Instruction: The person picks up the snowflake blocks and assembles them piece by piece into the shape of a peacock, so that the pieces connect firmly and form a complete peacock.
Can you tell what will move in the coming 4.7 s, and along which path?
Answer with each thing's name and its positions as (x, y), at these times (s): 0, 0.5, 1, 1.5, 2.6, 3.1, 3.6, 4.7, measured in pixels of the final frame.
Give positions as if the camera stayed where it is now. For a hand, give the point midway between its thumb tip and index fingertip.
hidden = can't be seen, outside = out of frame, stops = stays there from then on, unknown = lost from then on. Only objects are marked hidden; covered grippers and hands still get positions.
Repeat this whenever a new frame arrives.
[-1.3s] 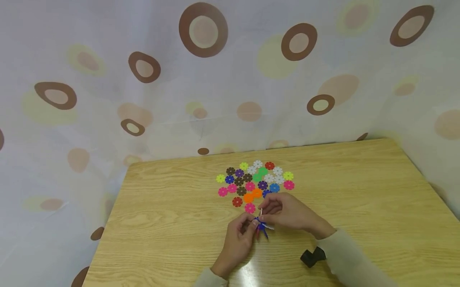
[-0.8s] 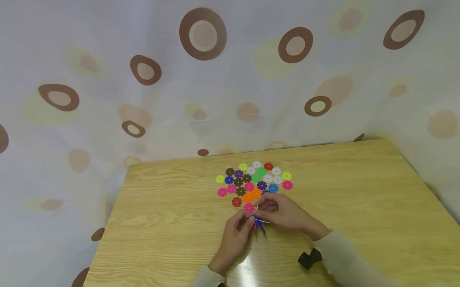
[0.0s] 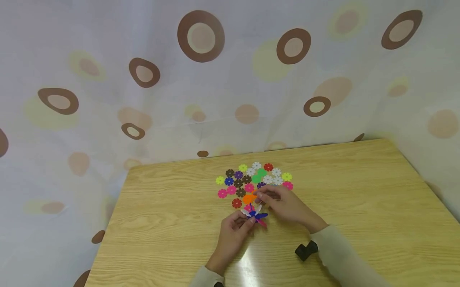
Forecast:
snowflake block assembly: (255, 215) (246, 210) (245, 211) (244, 211) (244, 214) (242, 211) (244, 209) (249, 214)
dark blue snowflake block: (266, 194) (266, 194) (271, 210) (267, 212) (263, 215) (260, 213) (262, 213) (267, 217)
light blue snowflake block: (273, 189) (273, 189) (273, 189) (273, 189) (273, 189) (273, 189) (275, 199) (262, 204)
left hand: (259, 218) (254, 211) (254, 210) (252, 212) (255, 212) (252, 211) (254, 211) (257, 212)
right hand: (261, 194) (268, 197) (273, 209) (274, 210) (271, 215) (268, 210) (276, 198) (269, 201)

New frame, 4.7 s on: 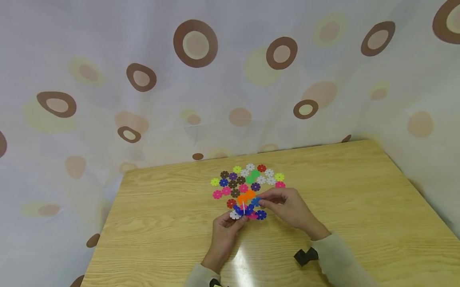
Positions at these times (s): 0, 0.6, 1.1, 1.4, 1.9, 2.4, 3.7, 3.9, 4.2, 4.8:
snowflake block assembly: (244, 213) (243, 213) (233, 206) (235, 206) (239, 207) (246, 212) stops
dark blue snowflake block: (261, 214) (260, 215) (248, 205) (252, 207) (255, 212) (262, 221) (260, 220) (259, 220) (260, 221) (260, 226)
light blue snowflake block: (256, 202) (253, 203) (240, 196) (244, 197) (250, 201) (262, 210) (259, 208) (259, 208) (260, 208) (263, 214)
pink snowflake block: hidden hidden hidden hidden (255, 222) (259, 197) (250, 198) (250, 198) (251, 198) (257, 203)
pink snowflake block: (280, 185) (280, 185) (280, 185) (280, 185) (280, 185) (280, 185) (280, 185) (280, 185) (280, 191) (257, 189)
left hand: (251, 211) (250, 212) (241, 206) (242, 206) (247, 207) (252, 211) stops
right hand: (262, 199) (261, 202) (255, 196) (248, 207) (259, 213) (266, 192) (264, 185) (274, 185) (280, 190) (263, 187)

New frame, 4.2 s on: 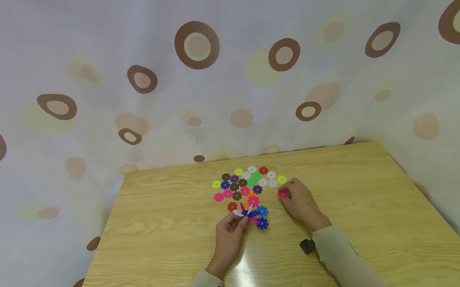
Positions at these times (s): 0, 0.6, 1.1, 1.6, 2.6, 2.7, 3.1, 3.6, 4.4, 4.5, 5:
dark blue snowflake block: (262, 224) (262, 229) (261, 231) (262, 232) (261, 234) (261, 234) (262, 233) (261, 231) (259, 236) stops
light blue snowflake block: (262, 211) (265, 217) (266, 221) (267, 222) (267, 224) (267, 224) (267, 222) (266, 219) (266, 225) (268, 226) (268, 229)
pink snowflake block: (253, 201) (258, 205) (261, 209) (262, 211) (261, 213) (261, 213) (261, 213) (260, 207) (263, 212) (265, 213) (267, 215)
pink snowflake block: (282, 194) (259, 192) (248, 201) (248, 200) (248, 203) (248, 203) (248, 203) (248, 201) (253, 203) (255, 203) (257, 205)
white snowflake block: (273, 183) (273, 183) (273, 183) (273, 183) (273, 183) (273, 183) (273, 183) (273, 183) (276, 185) (276, 186) (271, 193)
right hand: (282, 193) (266, 190) (253, 196) (253, 196) (253, 199) (253, 200) (253, 198) (272, 182) (277, 184) (278, 185) (273, 188)

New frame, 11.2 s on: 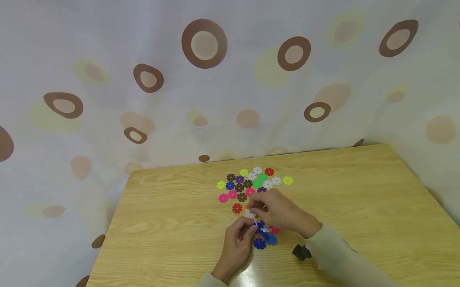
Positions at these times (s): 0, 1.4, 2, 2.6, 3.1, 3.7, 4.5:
snowflake block assembly: (261, 227) (251, 229) (253, 227) (255, 229) (255, 229) (255, 229) (260, 222)
dark blue snowflake block: (259, 243) (244, 247) (247, 246) (250, 249) (250, 252) (250, 252) (267, 244)
light blue snowflake block: (271, 239) (251, 249) (255, 246) (256, 248) (259, 248) (258, 248) (273, 233)
pink snowflake block: (275, 230) (259, 239) (261, 236) (262, 238) (264, 236) (265, 234) (271, 217)
pink snowflake block: hidden (258, 221) (260, 220) (262, 221) (261, 220) (261, 217) (259, 208)

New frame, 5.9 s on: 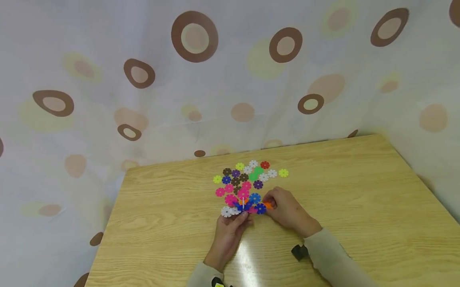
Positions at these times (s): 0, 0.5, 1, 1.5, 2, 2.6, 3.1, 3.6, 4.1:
light blue snowflake block: (255, 199) (255, 199) (254, 199) (249, 195) stops
right hand: (269, 205) (272, 207) (272, 212) (270, 202) (271, 203) (271, 204) (269, 204) (270, 205) (268, 195)

